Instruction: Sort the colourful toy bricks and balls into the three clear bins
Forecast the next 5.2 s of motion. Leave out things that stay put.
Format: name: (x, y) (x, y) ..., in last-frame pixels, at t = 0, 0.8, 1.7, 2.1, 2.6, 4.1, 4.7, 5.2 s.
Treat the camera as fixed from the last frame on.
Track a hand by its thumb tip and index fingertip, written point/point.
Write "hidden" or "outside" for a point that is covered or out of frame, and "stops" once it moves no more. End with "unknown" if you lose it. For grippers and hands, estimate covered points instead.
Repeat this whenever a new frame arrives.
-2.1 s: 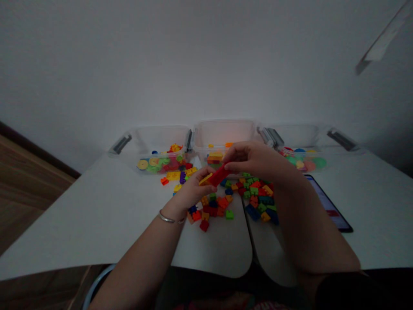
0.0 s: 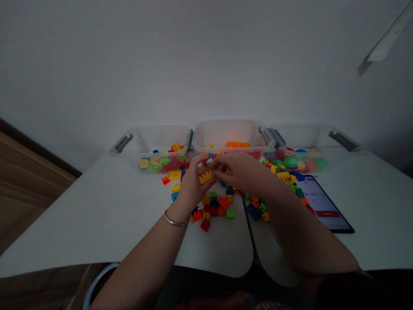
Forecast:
long yellow brick: (206, 177) (239, 144) (236, 156) (236, 160) stops
small light green brick: (229, 184) (229, 184) (229, 184) (229, 184) (229, 184) (252, 137) hidden hidden
left hand: (216, 177)/(208, 160) (216, 179)/(213, 159) (219, 188)/(228, 186) (221, 190)/(228, 188) (217, 186)/(221, 186) (214, 187)/(217, 183) (215, 187)/(219, 182) (218, 187)/(222, 182)
right hand: (215, 173)/(212, 172) (245, 141)/(243, 139) (237, 145)/(245, 153) (238, 144)/(243, 150) (233, 159)/(229, 159) (255, 136)/(247, 133) (240, 143)/(241, 151) (238, 141)/(241, 149)

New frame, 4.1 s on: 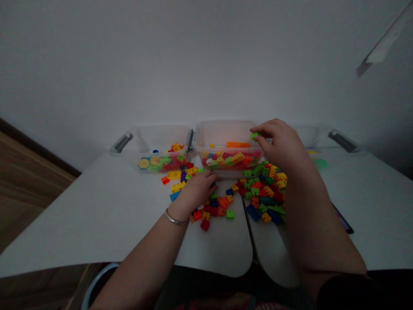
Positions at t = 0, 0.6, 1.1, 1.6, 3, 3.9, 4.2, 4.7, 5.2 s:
small blue brick: hidden hidden (217, 184) (218, 180) (225, 181) (252, 152) (254, 156) hidden hidden
left hand: (215, 186)/(218, 182) (216, 186)/(220, 182) (219, 187)/(223, 181) (219, 184)/(225, 176) (226, 183)/(228, 168) (227, 195)/(232, 191) (228, 199)/(233, 192) (222, 190)/(227, 186) (219, 187)/(223, 184)
right hand: (257, 135)/(249, 132) (241, 142)/(242, 150) (240, 141)/(243, 149) (240, 134)/(235, 129) (227, 180)/(225, 177) (247, 154)/(245, 144) (247, 155)/(245, 146) (246, 166)/(239, 162) (236, 188)/(223, 186)

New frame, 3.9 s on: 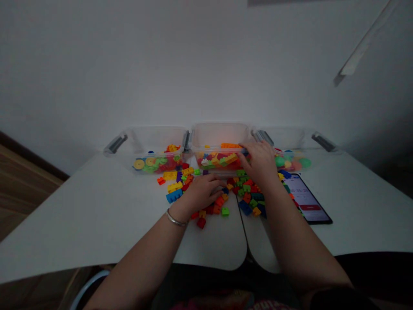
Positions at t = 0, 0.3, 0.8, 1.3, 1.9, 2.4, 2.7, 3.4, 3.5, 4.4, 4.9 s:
small dark blue brick: (225, 190) (225, 190) (225, 190) (225, 190) (225, 181) (259, 152) (252, 142) hidden hidden hidden hidden
small bright orange brick: hidden hidden hidden hidden hidden (214, 191) (214, 190) (215, 190) (215, 190) (216, 176) (218, 179)
left hand: (223, 192)/(227, 188) (224, 195)/(228, 189) (218, 188)/(222, 184) (215, 185)/(219, 182) (214, 185)/(217, 183) (218, 192)/(218, 187) (218, 194)/(219, 189) (219, 193)/(221, 190) (219, 193)/(221, 190) (219, 177)/(215, 166) (220, 177)/(217, 169)
right hand: (240, 154)/(239, 145) (241, 155)/(238, 146) (240, 165)/(234, 161) (231, 185)/(219, 184) (228, 184)/(219, 179) (258, 154)/(256, 145) (253, 145)/(253, 137) (243, 153)/(242, 145) (244, 154)/(243, 144) (223, 180)/(218, 173) (219, 183)/(216, 177)

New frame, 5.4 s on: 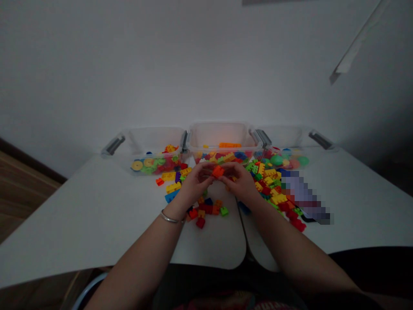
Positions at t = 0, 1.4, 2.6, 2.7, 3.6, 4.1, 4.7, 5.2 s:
left hand: (215, 178)/(215, 168) (205, 176)/(212, 173) (212, 178)/(214, 169) (210, 177)/(213, 172) (208, 193)/(215, 181) (211, 183)/(216, 179) (215, 177)/(212, 166) (214, 178)/(213, 166)
right hand: (218, 176)/(220, 169) (241, 159)/(242, 141) (230, 169)/(221, 164) (240, 161)/(231, 155) (240, 156)/(239, 144) (240, 160)/(241, 141) (217, 173)/(218, 170) (216, 174)/(219, 176)

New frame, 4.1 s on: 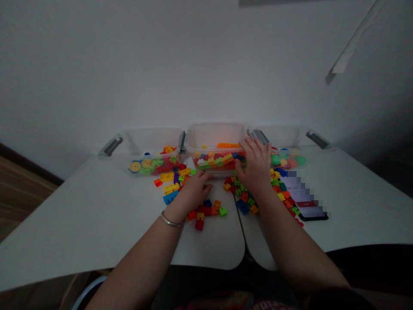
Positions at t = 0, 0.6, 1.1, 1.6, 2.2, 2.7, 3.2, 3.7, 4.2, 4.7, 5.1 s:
small lime green brick: hidden (211, 175) (212, 176) (234, 155) hidden hidden hidden hidden hidden hidden hidden
small yellow brick: hidden hidden hidden hidden hidden hidden hidden (210, 181) (213, 178) (235, 146) hidden
left hand: (210, 184)/(215, 180) (214, 178)/(211, 167) (213, 179)/(211, 167) (210, 178)/(213, 173) (211, 183)/(214, 183) (218, 196)/(220, 193) (210, 195)/(212, 195) (207, 182)/(207, 181) (212, 182)/(213, 182) stops
right hand: (238, 161)/(239, 142) (216, 174)/(216, 171) (214, 175)/(217, 177) (238, 159)/(235, 155) (228, 157)/(224, 149) (230, 160)/(224, 145) (216, 180)/(213, 180) (212, 185)/(214, 183) (216, 178)/(214, 177) (238, 155)/(231, 152) (230, 147)/(223, 146)

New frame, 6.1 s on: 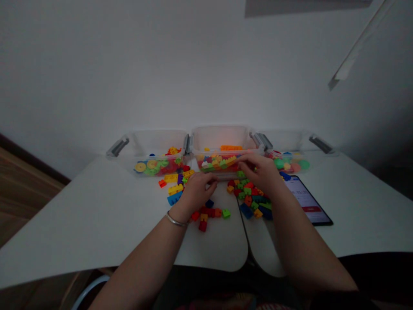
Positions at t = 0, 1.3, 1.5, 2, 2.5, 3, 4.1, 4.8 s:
small yellow brick: hidden (227, 184) (223, 180) (221, 175) (236, 146) hidden hidden hidden
left hand: (215, 183)/(217, 183) (218, 184)/(219, 182) (222, 186)/(222, 177) (219, 180)/(220, 175) (215, 182)/(217, 181) (215, 182)/(217, 182) (200, 173)/(210, 166) (203, 169)/(207, 162)
right hand: (240, 164)/(234, 164) (230, 182)/(229, 182) (224, 182)/(223, 179) (224, 177)/(222, 174) (239, 147)/(234, 144) (230, 148)/(230, 152) (212, 198)/(212, 200) (214, 188)/(208, 188)

